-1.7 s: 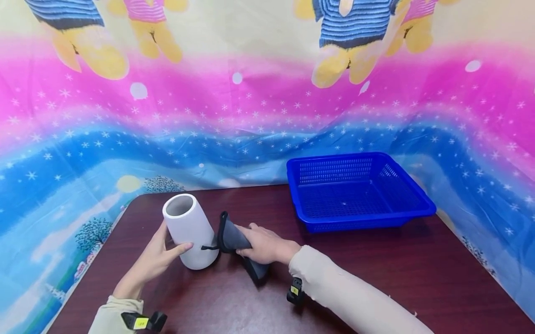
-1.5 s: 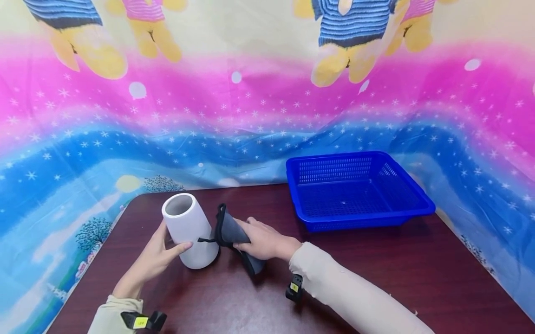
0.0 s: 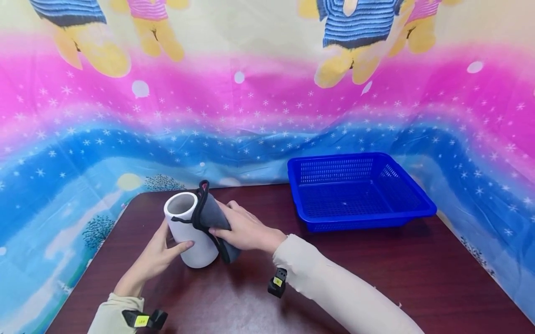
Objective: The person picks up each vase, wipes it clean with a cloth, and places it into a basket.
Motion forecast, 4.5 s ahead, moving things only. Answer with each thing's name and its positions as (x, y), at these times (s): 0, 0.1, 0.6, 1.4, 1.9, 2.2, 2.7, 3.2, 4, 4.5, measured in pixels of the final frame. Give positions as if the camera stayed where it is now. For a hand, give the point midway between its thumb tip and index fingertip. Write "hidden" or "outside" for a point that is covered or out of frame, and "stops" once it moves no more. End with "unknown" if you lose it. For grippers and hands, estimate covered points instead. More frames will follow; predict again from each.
dark gray cloth: (213, 218) (213, 218) (214, 221) (216, 227) (217, 231) (219, 232) (221, 236) (222, 240) (225, 243) (229, 251)
right hand: (209, 217) (209, 219) (210, 223) (214, 230) (216, 234) (217, 236) (218, 237) (220, 239) (224, 243) (229, 252)

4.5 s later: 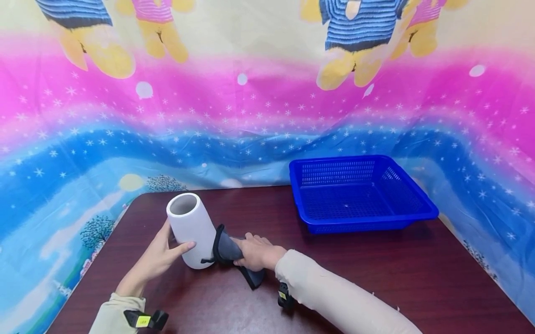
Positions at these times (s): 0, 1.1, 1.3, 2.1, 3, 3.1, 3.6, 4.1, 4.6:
dark gray cloth: (231, 251) (233, 252) (234, 250) (238, 242) (241, 232) (241, 230) (236, 224) (226, 218) (217, 220)
right hand: (231, 253) (234, 252) (235, 250) (238, 241) (240, 230) (240, 228) (235, 222) (224, 216) (213, 216)

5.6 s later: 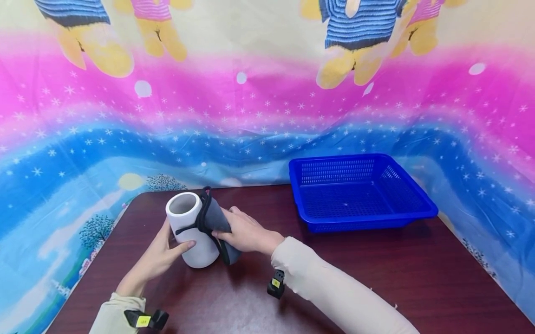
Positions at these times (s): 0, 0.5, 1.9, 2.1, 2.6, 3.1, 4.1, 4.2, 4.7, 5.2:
dark gray cloth: (216, 222) (218, 228) (223, 238) (224, 241) (227, 245) (229, 247) (231, 251) (231, 251) (234, 250) (236, 241)
right hand: (213, 225) (216, 231) (222, 241) (223, 243) (225, 244) (228, 248) (232, 252) (232, 252) (235, 249) (236, 240)

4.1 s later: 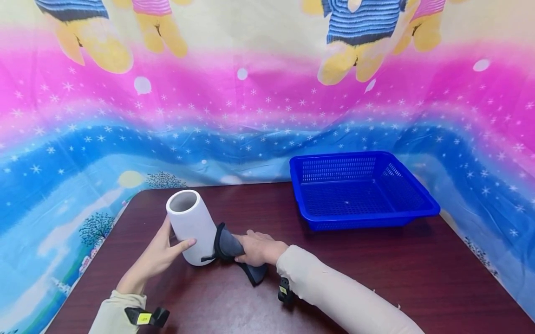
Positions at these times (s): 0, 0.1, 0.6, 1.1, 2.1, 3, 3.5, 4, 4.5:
dark gray cloth: (232, 249) (232, 249) (235, 248) (236, 239) (222, 221) (217, 221) (219, 226) (222, 232) (224, 236)
right hand: (232, 250) (233, 250) (236, 247) (236, 238) (218, 218) (215, 220) (218, 226) (221, 231) (224, 236)

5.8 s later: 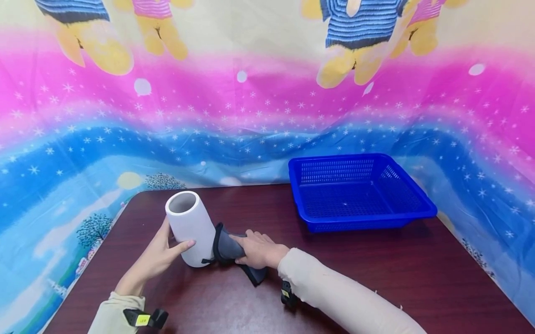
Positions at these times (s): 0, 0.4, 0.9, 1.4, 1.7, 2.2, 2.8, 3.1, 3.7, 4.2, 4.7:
dark gray cloth: (230, 249) (230, 249) (230, 249) (230, 249) (231, 249) (231, 249) (231, 250) (233, 248) (231, 229) (222, 215) (214, 215)
right hand: (232, 251) (232, 252) (232, 252) (232, 252) (232, 253) (232, 252) (232, 252) (233, 249) (229, 228) (220, 212) (212, 213)

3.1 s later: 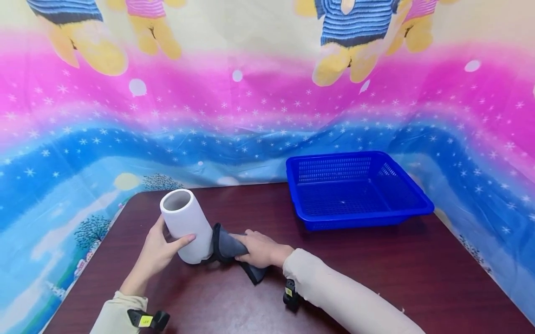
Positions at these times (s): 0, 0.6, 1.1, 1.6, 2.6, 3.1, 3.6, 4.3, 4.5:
dark gray cloth: (231, 248) (228, 229) (219, 215) (211, 215) (210, 217) (213, 224) (215, 227) (219, 234) (219, 235)
right hand: (231, 248) (227, 228) (217, 212) (209, 213) (209, 217) (211, 223) (214, 227) (219, 236) (220, 237)

